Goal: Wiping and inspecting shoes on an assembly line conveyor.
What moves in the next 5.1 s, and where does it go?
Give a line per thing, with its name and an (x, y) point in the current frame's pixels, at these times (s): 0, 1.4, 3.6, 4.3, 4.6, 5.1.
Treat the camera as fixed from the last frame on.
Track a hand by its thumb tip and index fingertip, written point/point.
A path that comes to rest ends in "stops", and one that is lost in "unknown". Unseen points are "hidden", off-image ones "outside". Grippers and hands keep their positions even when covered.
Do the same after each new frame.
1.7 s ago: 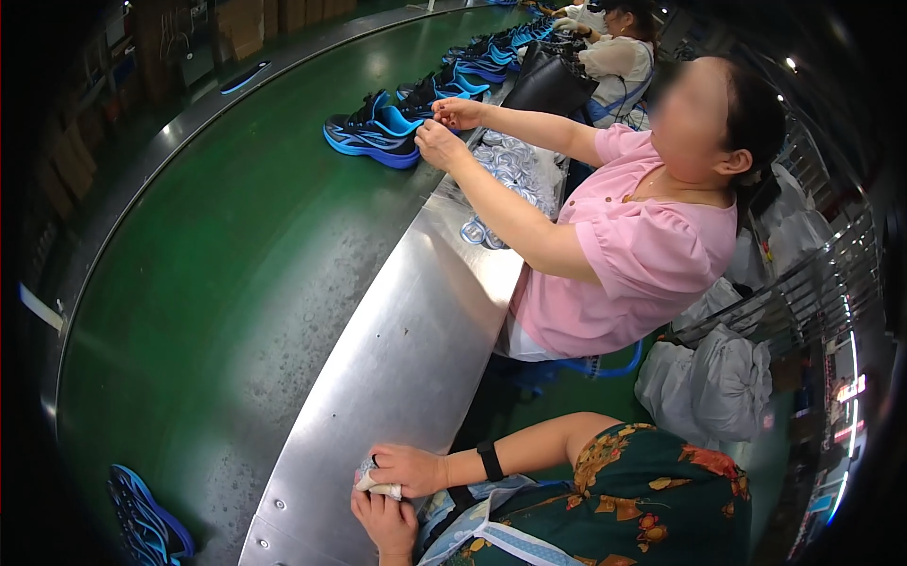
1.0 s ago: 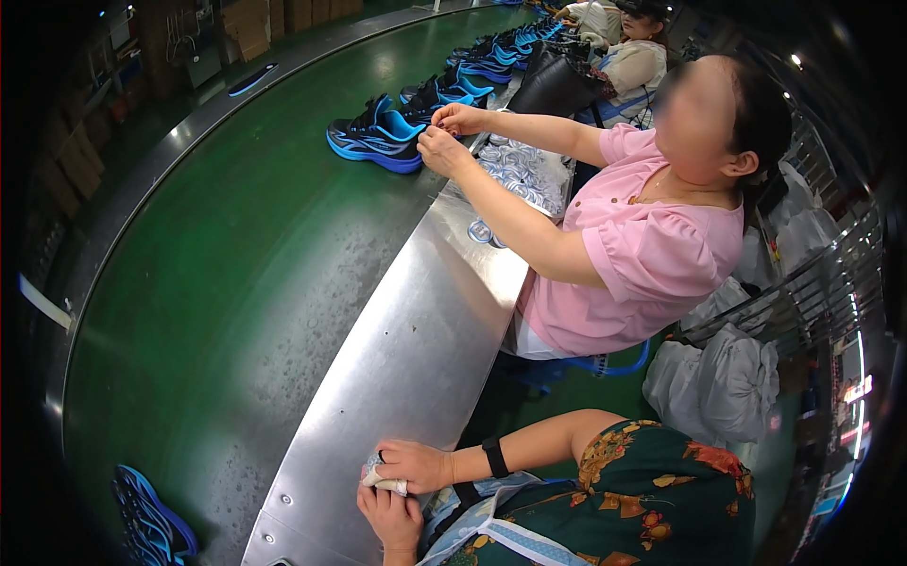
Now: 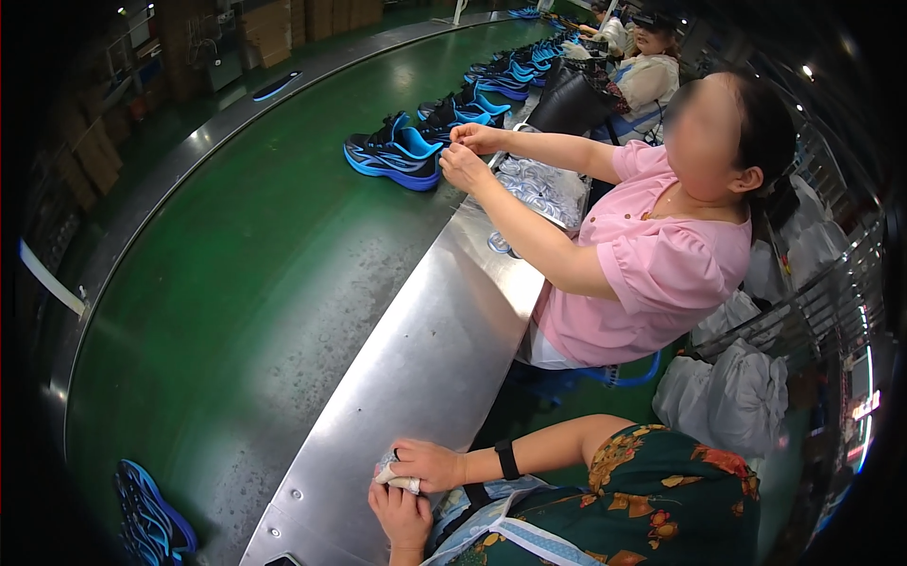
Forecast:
black and blue dial sneaker: (391, 160) (391, 160) (321, 494) (326, 506) stops
black and blue dial sneaker: (412, 141) (412, 141) (365, 445) (368, 466) (382, 465) (376, 468)
left hand: (420, 497)/(409, 480) (428, 489)/(413, 467) (345, 520)/(309, 502) (422, 536)/(425, 528) (406, 528)/(407, 517) (415, 505)/(429, 501)
right hand: (404, 483)/(378, 475) (408, 475)/(393, 465) (396, 528)/(382, 501) (403, 487)/(361, 505) (406, 483)/(384, 483) (407, 497)/(385, 486)

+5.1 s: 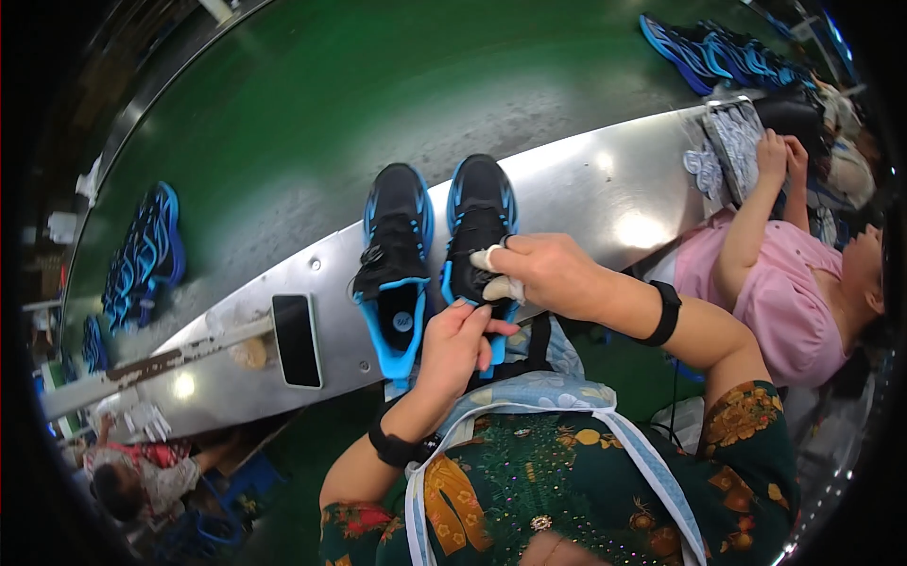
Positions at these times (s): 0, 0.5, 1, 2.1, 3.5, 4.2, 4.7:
black and blue dial sneaker: (395, 266) (395, 266) (387, 276) (395, 300) stops
black and blue dial sneaker: (480, 252) (471, 279) (471, 279) (467, 283) (463, 288) (471, 280) (469, 279)
left hand: (484, 313)/(495, 320) (362, 327)/(355, 326) (391, 317)/(399, 327) (417, 329)/(406, 313) (409, 342)/(399, 316) (481, 342)/(498, 344) (478, 328)/(491, 338)
right hand: (491, 296)/(482, 270) (420, 273)/(353, 240) (419, 301)/(373, 297) (478, 320)/(473, 295) (485, 280)/(465, 254) (481, 249)/(465, 219) (487, 319)/(463, 285)

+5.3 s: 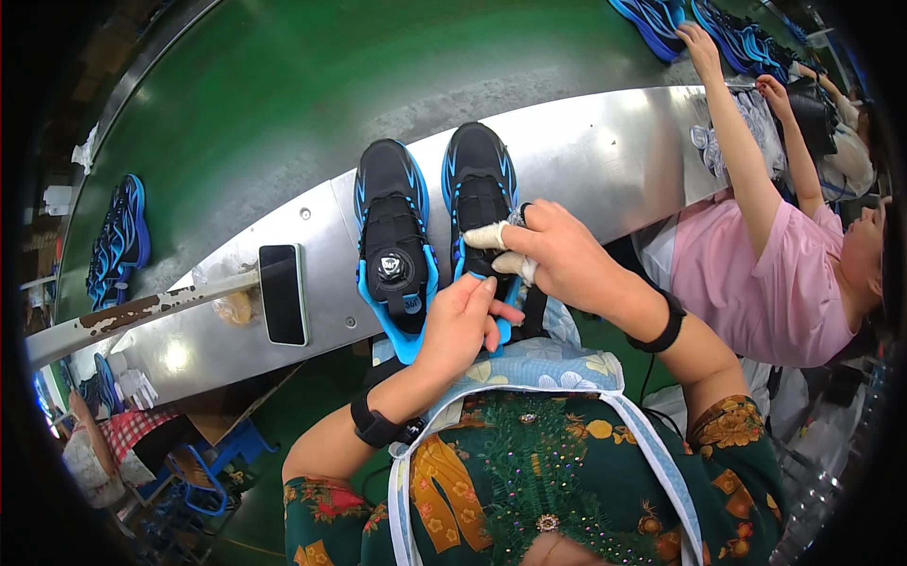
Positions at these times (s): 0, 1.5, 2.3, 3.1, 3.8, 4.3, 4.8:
black and blue dial sneaker: (482, 224) (477, 230) (459, 235) stops
left hand: (491, 282)/(506, 293) (488, 279)/(511, 284) (414, 295)/(417, 248) (430, 296)/(405, 227) (409, 299)/(412, 267) (413, 299)/(411, 264) (393, 301)/(421, 298)
right hand: (506, 265)/(486, 238) (488, 263)/(501, 232) unknown

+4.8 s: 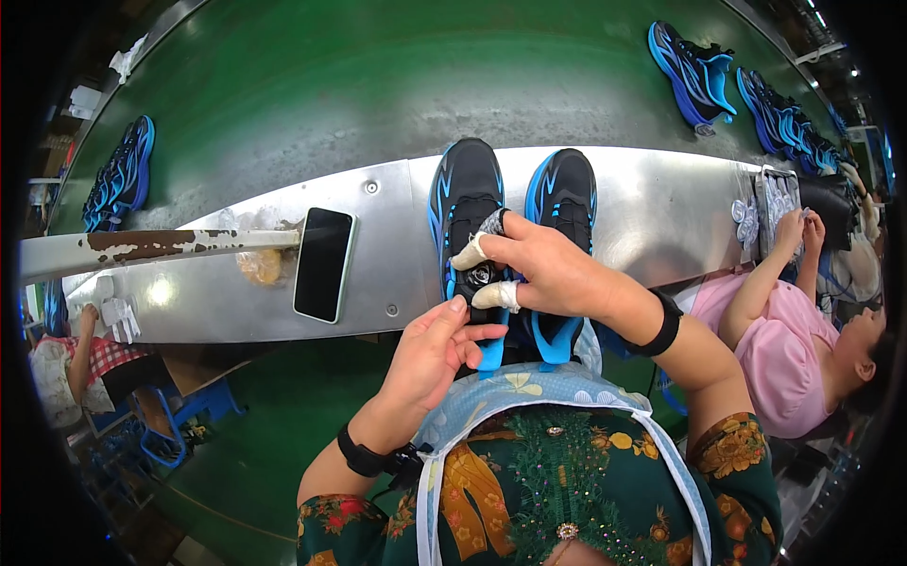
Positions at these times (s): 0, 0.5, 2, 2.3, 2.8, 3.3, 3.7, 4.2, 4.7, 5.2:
black and blue dial sneaker: (471, 243) (471, 245) (464, 226) (459, 225) (332, 49) (326, 62) stops
black and blue dial sneaker: (558, 248) (558, 248) (536, 251) (536, 245) (399, 59) (364, 63) stops
black and blue dial sneaker: (686, 75) (686, 75) (686, 75) (686, 75) (686, 75) (666, 64) (650, 71) (531, 157) (530, 204) (532, 203)
black and blue dial sneaker: (714, 74) (714, 74) (714, 74) (714, 74) (714, 74) (723, 81) (687, 95) (610, 160) (619, 188) (619, 188)
left hand: (459, 298)/(483, 301) (465, 296)/(488, 299) (500, 303)/(511, 239) (503, 304)/(497, 250) (367, 84)/(354, 57) (431, 121)/(443, 106) (548, 140)/(547, 126) (520, 187)/(505, 161) (460, 224)/(452, 206) (436, 257)/(434, 245)
right hand: (481, 298)/(461, 257) (497, 290)/(466, 257) (550, 315)/(565, 248) (550, 291)/(545, 233) (684, 131)/(694, 102) (690, 102)/(692, 87) (650, 121)/(644, 101) (597, 261)/(597, 224) (515, 241)/(489, 198) (496, 251)/(489, 234)

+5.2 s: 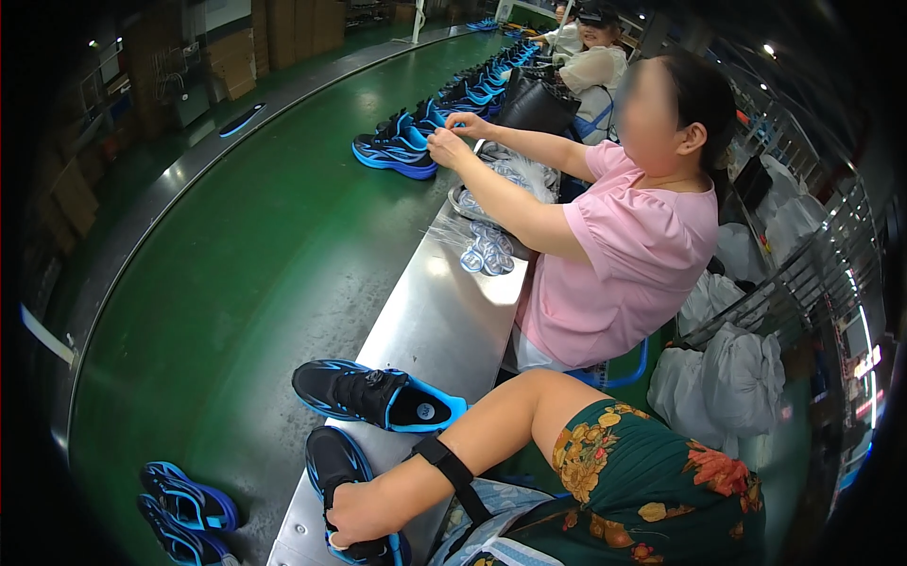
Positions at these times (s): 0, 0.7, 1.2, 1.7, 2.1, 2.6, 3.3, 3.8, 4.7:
black and blue dial sneaker: (349, 492) (339, 506) (337, 509) (333, 540) outside outside outside outside outside
black and blue dial sneaker: (376, 398) (376, 398) (376, 398) (376, 398) (376, 398) (376, 398) (376, 398) (376, 398) (397, 499)
left hand: outside/(348, 561) (375, 563)/(380, 553) (382, 562)/(389, 555) outside outside outside outside outside outside
right hand: (371, 538)/(356, 534) (370, 538)/(349, 534) (370, 538)/(356, 533) outside outside outside outside outside/(327, 564) (433, 558)/(373, 550)

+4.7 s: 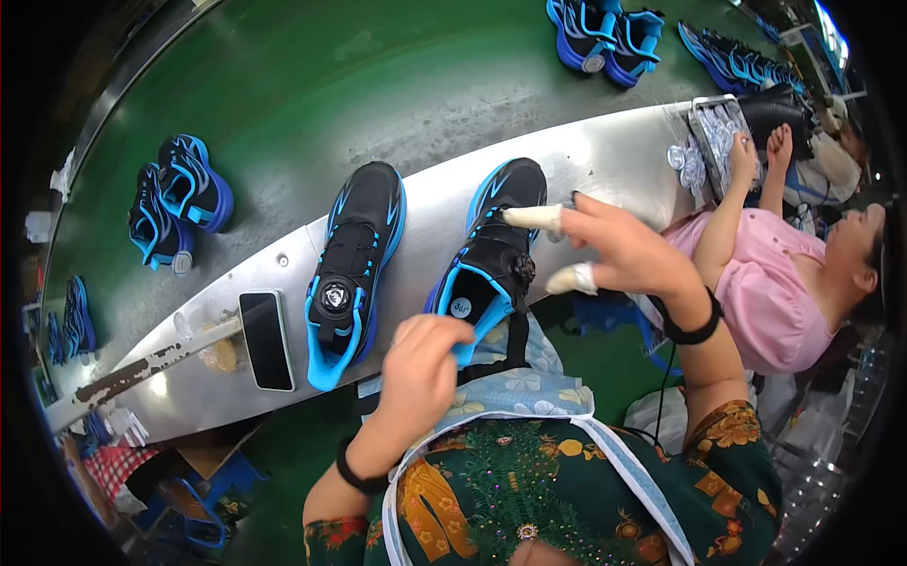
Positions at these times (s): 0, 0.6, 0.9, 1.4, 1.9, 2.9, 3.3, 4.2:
black and blue dial sneaker: (489, 255) (494, 245) (490, 240) (500, 237) stops
left hand: (438, 351)/(465, 342) (480, 305)/(485, 308) (480, 288)/(496, 296) (493, 284)/(508, 295) (498, 281)/(512, 288) (514, 282)/(528, 292) (517, 280)/(530, 291) (506, 269)/(521, 287)
right hand: (550, 303)/(515, 247) (514, 291)/(488, 255) (506, 271)/(510, 250) (520, 279)/(516, 247) (517, 277)/(520, 242) (525, 281)/(529, 249) (527, 261)/(526, 226) (542, 267)/(520, 230)

